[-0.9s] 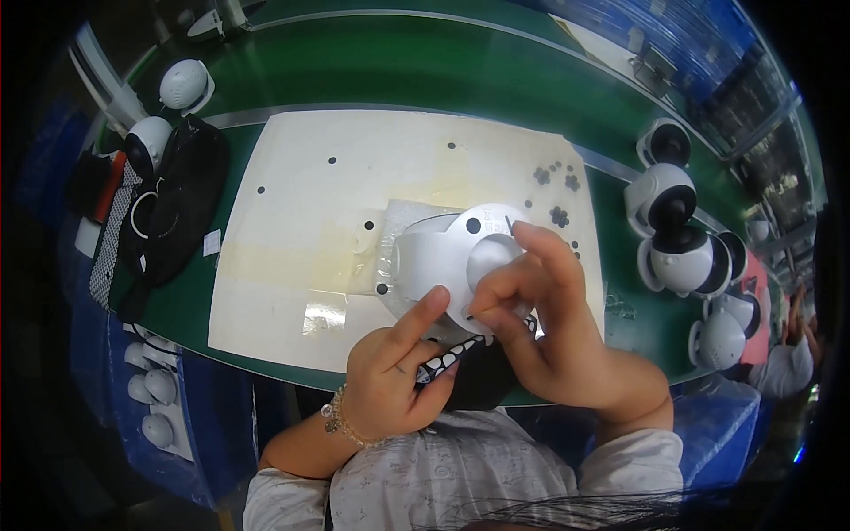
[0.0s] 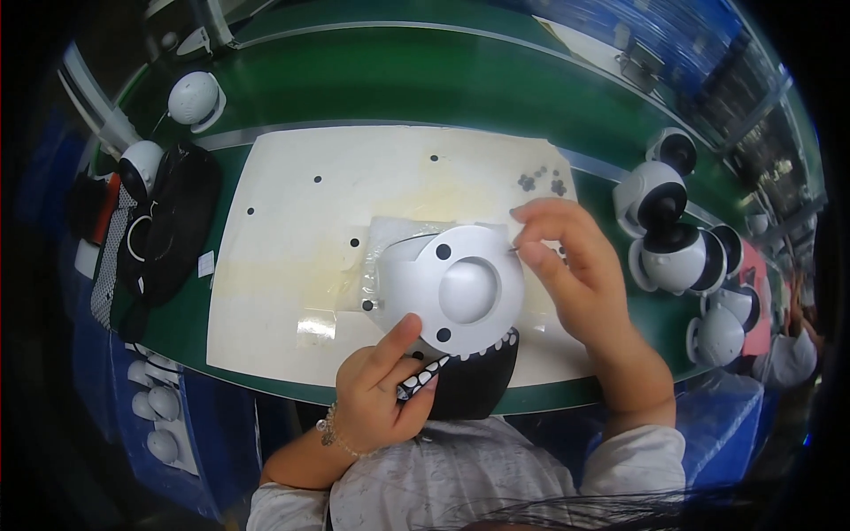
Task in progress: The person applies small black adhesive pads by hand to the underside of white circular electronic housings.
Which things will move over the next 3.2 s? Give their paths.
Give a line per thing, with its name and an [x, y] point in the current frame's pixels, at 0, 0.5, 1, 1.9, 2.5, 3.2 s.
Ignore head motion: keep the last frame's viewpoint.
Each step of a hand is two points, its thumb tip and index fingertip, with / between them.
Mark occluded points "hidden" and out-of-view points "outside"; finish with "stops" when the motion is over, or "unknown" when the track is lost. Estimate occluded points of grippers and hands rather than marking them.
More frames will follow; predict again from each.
black adhesive pad sheet: [470, 376] [469, 376] [469, 377] [457, 389] [469, 379] hidden
small black adhesive pad: [514, 248] [496, 254] stops
right hand: [528, 254]/[523, 241] [507, 257]/[504, 247] [510, 269]/[500, 239] [481, 381]/[475, 375] [506, 334]/[504, 326] [509, 331]/[506, 325]

